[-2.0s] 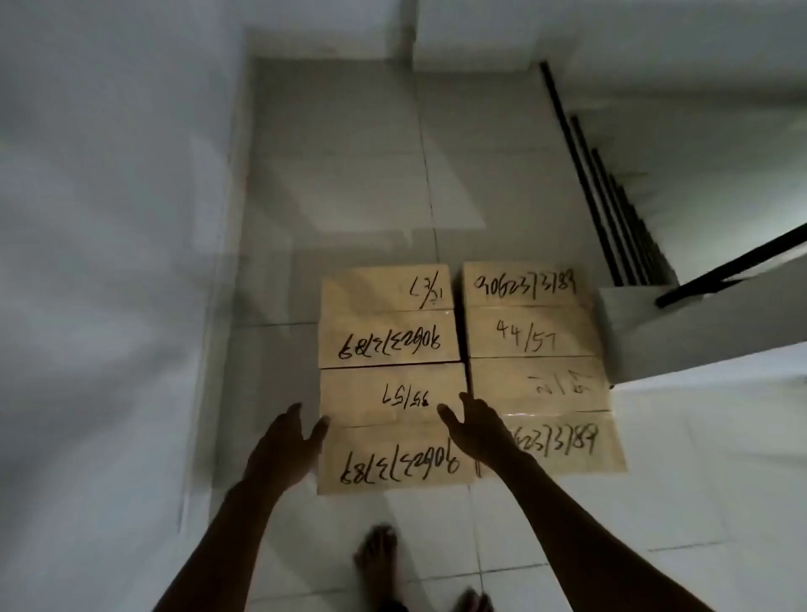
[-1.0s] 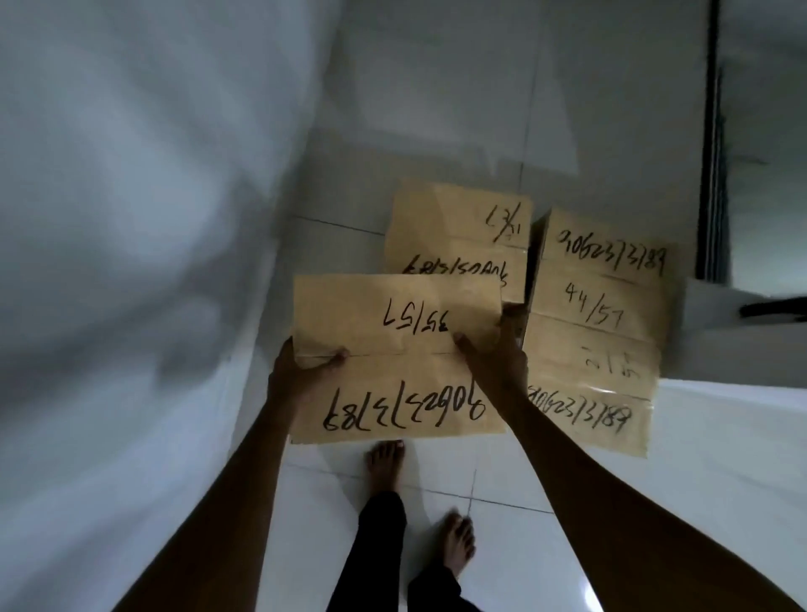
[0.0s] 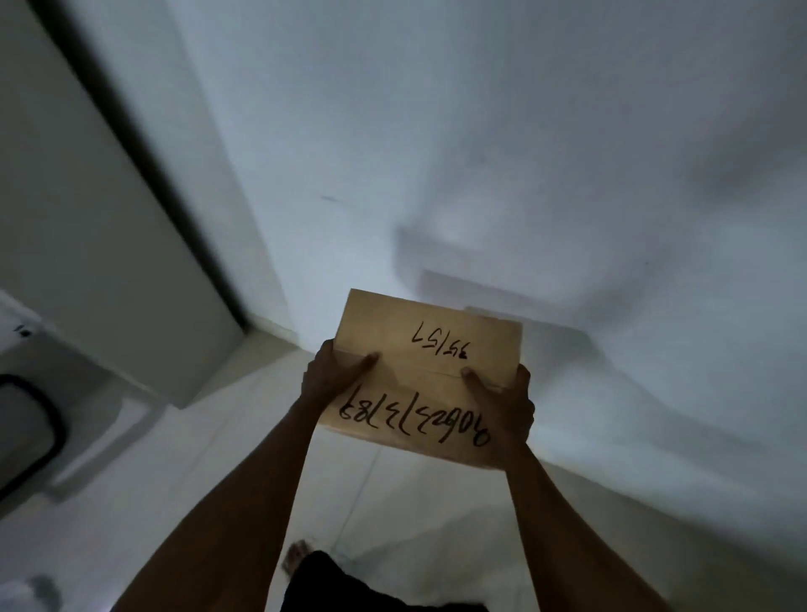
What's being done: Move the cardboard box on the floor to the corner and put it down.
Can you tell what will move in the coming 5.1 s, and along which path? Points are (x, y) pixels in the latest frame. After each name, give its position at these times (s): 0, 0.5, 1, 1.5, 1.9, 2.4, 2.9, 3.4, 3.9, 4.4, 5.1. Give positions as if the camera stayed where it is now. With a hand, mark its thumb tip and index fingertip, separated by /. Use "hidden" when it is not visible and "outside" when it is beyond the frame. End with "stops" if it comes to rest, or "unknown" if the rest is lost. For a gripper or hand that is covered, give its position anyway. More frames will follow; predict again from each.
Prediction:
cardboard box marked 35/57: (424, 375) (215, 333) (226, 311) (251, 345) (257, 343) (230, 326) stops
left hand: (384, 348)/(351, 347) (167, 307)/(142, 309) (198, 297)/(184, 292) (236, 343)/(221, 328) (241, 346)/(233, 329) (231, 313)/(227, 297) (252, 312)/(275, 298) (452, 453)/(475, 424) (665, 523)/(674, 499) outside outside
right hand: (466, 367)/(509, 364) (247, 318)/(292, 322) (251, 311)/(281, 319) (261, 347)/(287, 348) (271, 348)/(294, 350) (271, 325)/(301, 327) (306, 363)/(346, 388) (503, 579)/outside outside outside outside

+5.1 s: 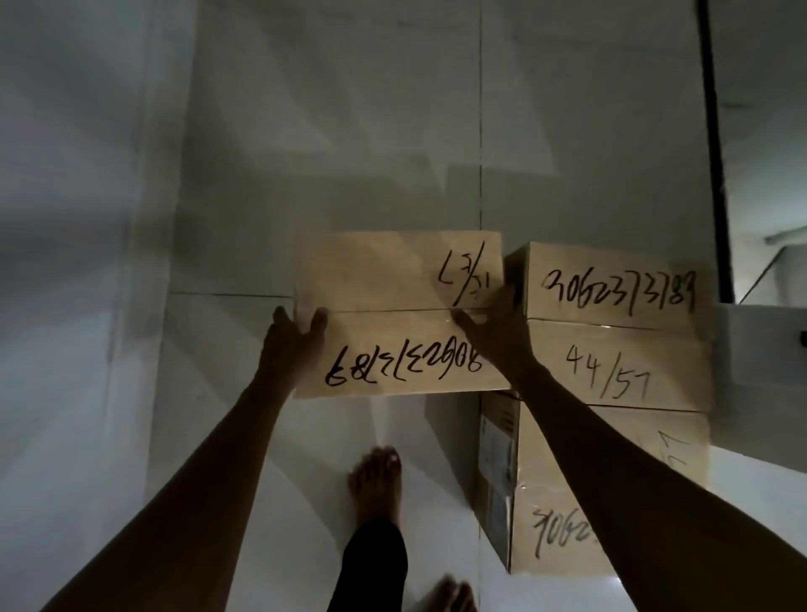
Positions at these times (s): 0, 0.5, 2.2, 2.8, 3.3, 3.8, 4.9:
cardboard box marked 15/57: (398, 312) (352, 353) hidden hidden outside outside outside
left hand: (322, 311)/(284, 313) (96, 362)/(89, 396) unknown
right hand: (451, 312)/(490, 293) (459, 340)/(533, 310) unknown

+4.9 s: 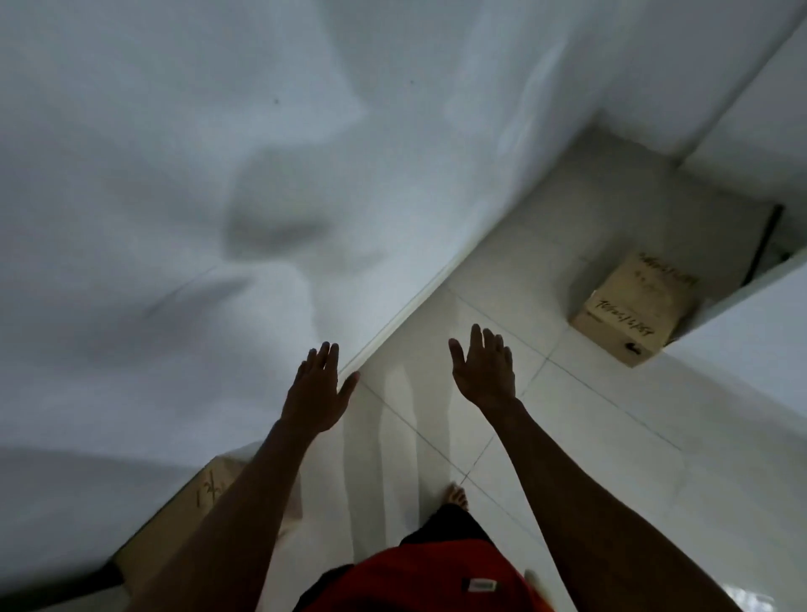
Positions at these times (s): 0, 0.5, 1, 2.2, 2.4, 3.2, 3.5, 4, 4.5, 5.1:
cardboard box marked 21/57: (623, 322) (623, 322) (623, 322) (632, 305) (648, 269) (562, 230) (481, 301) (351, 408) (323, 445) (307, 451)
left hand: (355, 373)/(332, 344) (520, 295)/(500, 272) (611, 233)/(600, 215) (614, 282)/(605, 281) (631, 242)/(615, 242) (541, 234)/(512, 247) (451, 329)/(424, 348) (306, 449)/(297, 466) (317, 473)/(289, 488) (308, 495)/(287, 477)
right hand: (455, 342)/(479, 330) (615, 309)/(634, 310) (699, 255)/(709, 266) (665, 309)/(668, 323) (686, 272)/(689, 287) (604, 197)/(602, 205) (510, 262)/(510, 265) (373, 361)/(383, 361) (340, 416)/(345, 410) (330, 425)/(335, 418)

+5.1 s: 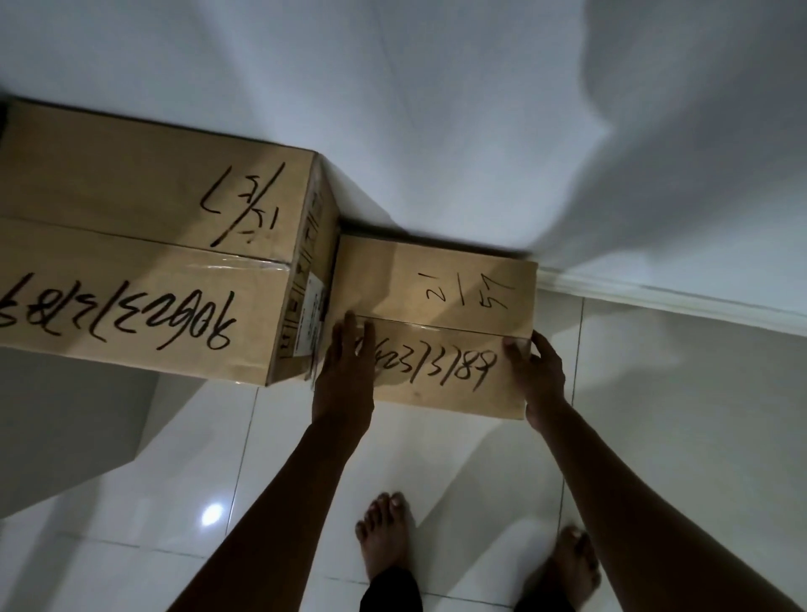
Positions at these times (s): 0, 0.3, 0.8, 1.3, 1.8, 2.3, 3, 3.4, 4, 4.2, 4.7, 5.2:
left hand: (362, 384)/(367, 322) (358, 373)/(362, 316) (398, 463)/(376, 365) unknown
right hand: (507, 339)/(517, 333) (500, 336)/(513, 332) (645, 451)/(676, 421) unknown

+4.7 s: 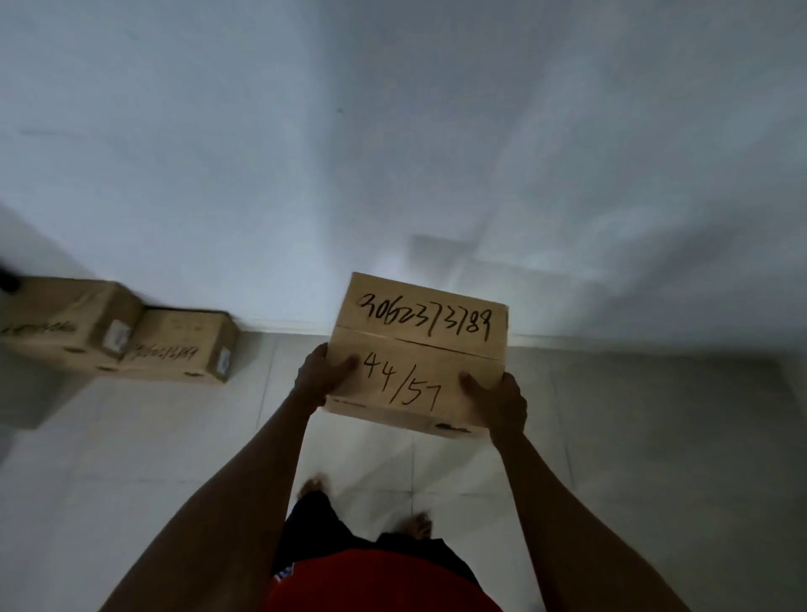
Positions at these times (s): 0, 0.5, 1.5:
cardboard box marked 44/57: (419, 350) (186, 359) (154, 335)
left hand: (361, 356)/(340, 350) (84, 394)/(66, 383) (102, 349)/(87, 340)
right hand: (461, 368)/(495, 376) (211, 367)/(262, 364) (161, 332)/(192, 331)

